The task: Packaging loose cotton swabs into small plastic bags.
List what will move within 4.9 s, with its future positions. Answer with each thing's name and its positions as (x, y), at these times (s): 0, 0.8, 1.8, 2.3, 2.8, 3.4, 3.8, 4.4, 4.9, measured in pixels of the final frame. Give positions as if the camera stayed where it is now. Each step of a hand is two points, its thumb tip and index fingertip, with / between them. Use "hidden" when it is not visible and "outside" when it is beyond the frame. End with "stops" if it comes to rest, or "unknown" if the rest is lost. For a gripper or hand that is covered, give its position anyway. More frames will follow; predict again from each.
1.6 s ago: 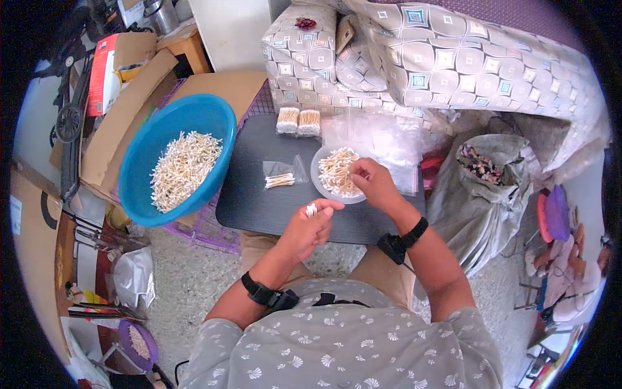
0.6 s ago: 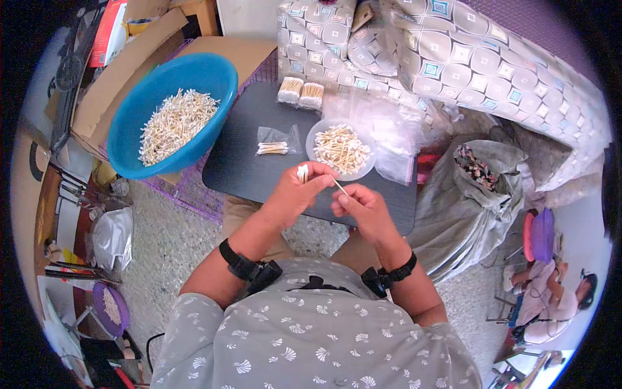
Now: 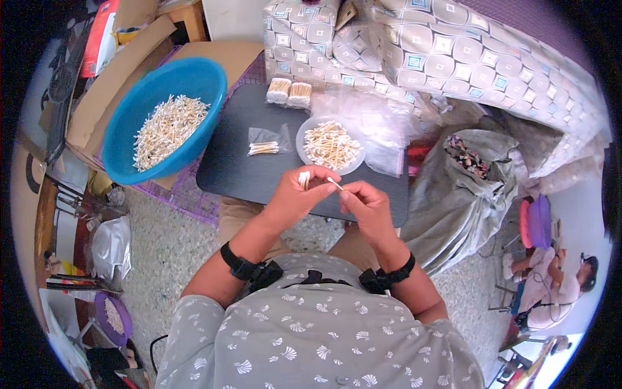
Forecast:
bunch of cotton swabs: (304, 179) (309, 184) (303, 182) (300, 182) (303, 180) (304, 174) (273, 158) (285, 167) (283, 167)
wooden cotton swab: (337, 186) (351, 185) (332, 198) (329, 191) (326, 189) (322, 190) hidden hidden hidden
left hand: (333, 187)/(337, 180) (334, 185)/(338, 189) (331, 186)/(335, 189) (327, 187)/(331, 187) (328, 183)/(329, 186) (321, 173)/(327, 190) (282, 153)/(289, 162) (291, 162)/(291, 164) (289, 163)/(290, 165)
right hand: (343, 194)/(339, 194) (352, 189)/(352, 184) (332, 204)/(334, 205) (329, 205)/(334, 204) (330, 202)/(334, 199) (331, 198)/(336, 194) (344, 178)/(345, 174) (325, 142)/(320, 136) (333, 140)/(331, 136)

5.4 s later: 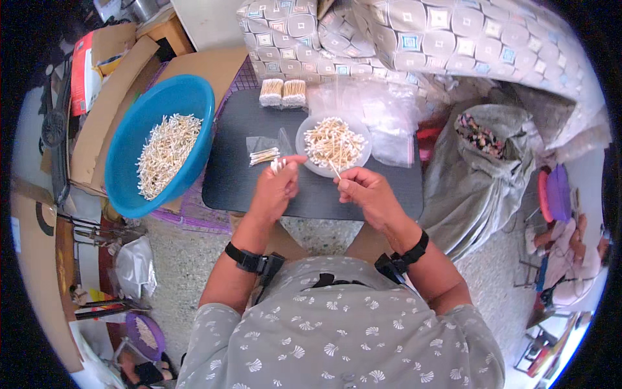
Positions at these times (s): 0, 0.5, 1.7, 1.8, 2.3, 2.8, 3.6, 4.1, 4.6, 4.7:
bunch of cotton swabs: (278, 165) (296, 188) (303, 194) (306, 195) (317, 204) (304, 195) (302, 195) (305, 195) (316, 201) (316, 200)
wooden cotton swab: (337, 175) (327, 202) (345, 198) (350, 196) (343, 194) (334, 203) (330, 202) (331, 202) (326, 201) (327, 201)
left hand: (295, 163)/(305, 161) (320, 189)/(328, 190) (327, 192)/(334, 192) (328, 198)/(334, 200) (341, 213)/(337, 213) (331, 198)/(337, 195) (329, 196)/(333, 195) (332, 200)/(334, 197) (339, 204)/(342, 207) (337, 204)/(341, 210)
right hand: (342, 184)/(338, 182) (333, 209)/(328, 210) (345, 202)/(344, 201) (348, 200)/(347, 197) (342, 207)/(339, 203) (334, 215)/(337, 214) (332, 216)/(336, 214) (332, 217)/(338, 215) stops

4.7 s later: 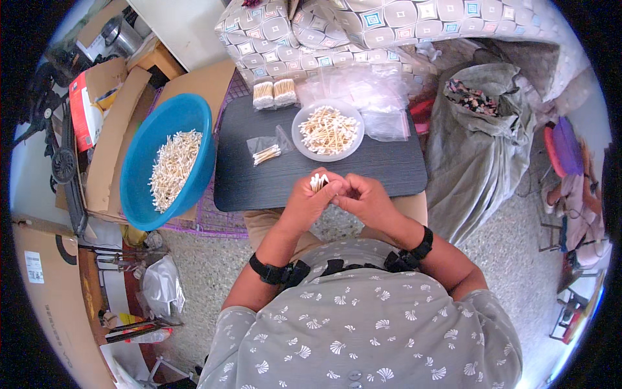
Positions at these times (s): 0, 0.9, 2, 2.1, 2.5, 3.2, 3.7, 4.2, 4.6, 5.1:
bunch of cotton swabs: (318, 183) (281, 157) (297, 163) (299, 162) (298, 162) (284, 157) (303, 174) (303, 178) stops
wooden cotton swab: hidden hidden hidden hidden (328, 113) (334, 158) (330, 186) (331, 188) (330, 182) (332, 181)
left hand: (338, 182)/(344, 188) (288, 152)/(300, 158) (299, 160)/(300, 156) (300, 160)/(302, 157) (299, 159)/(302, 158) (298, 153)/(303, 152) (324, 173)/(334, 172) (326, 176)/(334, 175) stops
right hand: (334, 199)/(344, 198) (348, 173)/(346, 168) (328, 117)/(327, 115) (329, 118)/(327, 116) (327, 119)/(325, 115) (334, 151)/(332, 153) (331, 184)/(325, 188) (335, 194)/(328, 197) (335, 192)/(336, 196) (338, 190)/(338, 191)

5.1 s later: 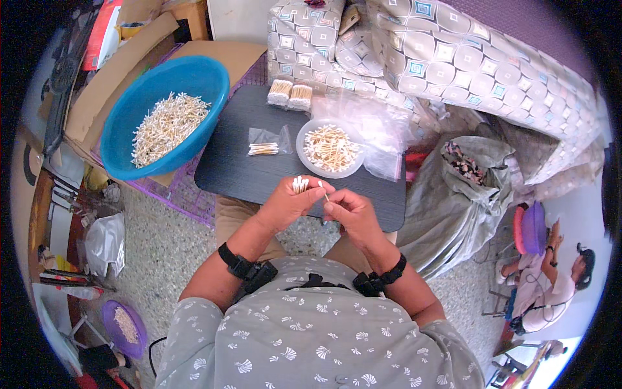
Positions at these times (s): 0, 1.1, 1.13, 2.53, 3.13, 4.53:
bunch of cotton swabs: (299, 185) (313, 194) (313, 194) (311, 189) (280, 172) (276, 165)
wooden cotton swab: (326, 194) (329, 188) (330, 188) hidden (296, 181) hidden
left hand: (324, 190)/(329, 192) (333, 205)/(332, 203) (333, 205)/(332, 203) (330, 194)/(333, 199) (290, 160)/(305, 171) (286, 161)/(290, 161)
right hand: (328, 205)/(326, 206) (333, 197)/(332, 193) (332, 198)/(331, 194) (323, 206)/(328, 203) (325, 206)/(327, 200) (354, 157)/(355, 154)

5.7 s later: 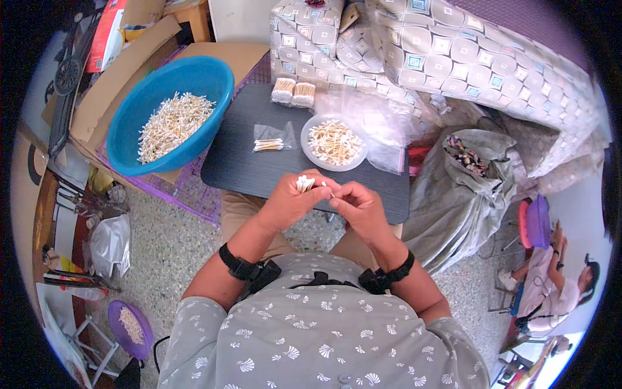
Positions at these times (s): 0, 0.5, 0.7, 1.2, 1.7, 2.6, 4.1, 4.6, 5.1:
bunch of cotton swabs: (304, 184) (301, 181) (304, 183) (305, 186) (301, 182) (300, 182) (291, 165) (290, 167) (292, 155)
wooden cotton swab: (330, 193) (335, 188) (341, 186) (343, 187) (331, 190) (325, 190) hidden hidden hidden
wooden cotton swab: hidden hidden hidden hidden hidden hidden (343, 161) (337, 164) (331, 168)
left hand: (330, 190)/(337, 190) (327, 185)/(334, 186) (328, 188)/(334, 187) (326, 187)/(329, 195) (324, 184)/(330, 183) (325, 183)/(331, 188) (299, 162)/(303, 164) (299, 164)/(304, 165) (309, 155)/(316, 155)
right hand: (333, 201)/(331, 200) (339, 195)/(341, 193) (344, 192)/(346, 189) (343, 192)/(343, 188) (332, 198)/(335, 197) (331, 202)/(333, 198) (339, 163)/(340, 158) (336, 154)/(337, 152) (332, 159)/(330, 162)

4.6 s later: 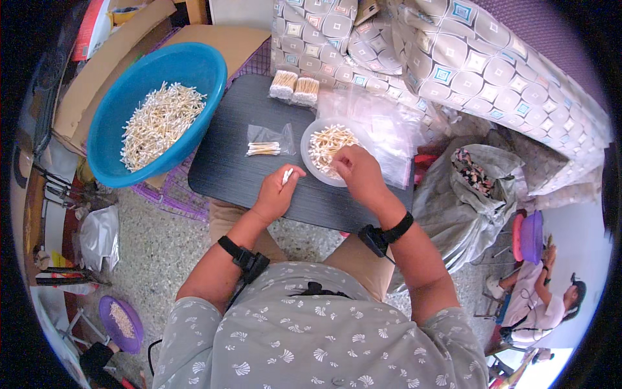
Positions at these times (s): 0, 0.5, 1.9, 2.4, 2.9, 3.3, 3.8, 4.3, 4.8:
bunch of cotton swabs: (287, 176) (290, 167) (296, 193) (312, 204) (301, 197) (299, 195) (309, 198) (303, 197) (320, 220)
wooden cotton swab: (340, 179) (333, 185) (330, 203) (340, 196) (331, 207) (327, 204) (324, 207) (317, 215) hidden
left hand: (297, 174)/(302, 174) (309, 169)/(317, 168) (324, 200)/(328, 200) (335, 213)/(335, 215) (329, 203)/(332, 203) (325, 200)/(328, 200) (328, 203)/(328, 211) (320, 195)/(324, 212) (340, 227)/(333, 234)
right hand: (338, 165)/(340, 162) (336, 176)/(332, 178) (334, 213)/(335, 210) (339, 208)/(339, 204) (331, 214)/(333, 213) (328, 219)/(329, 221) (321, 221)/(332, 207) (332, 213)/(336, 205) (332, 219)/(316, 199)

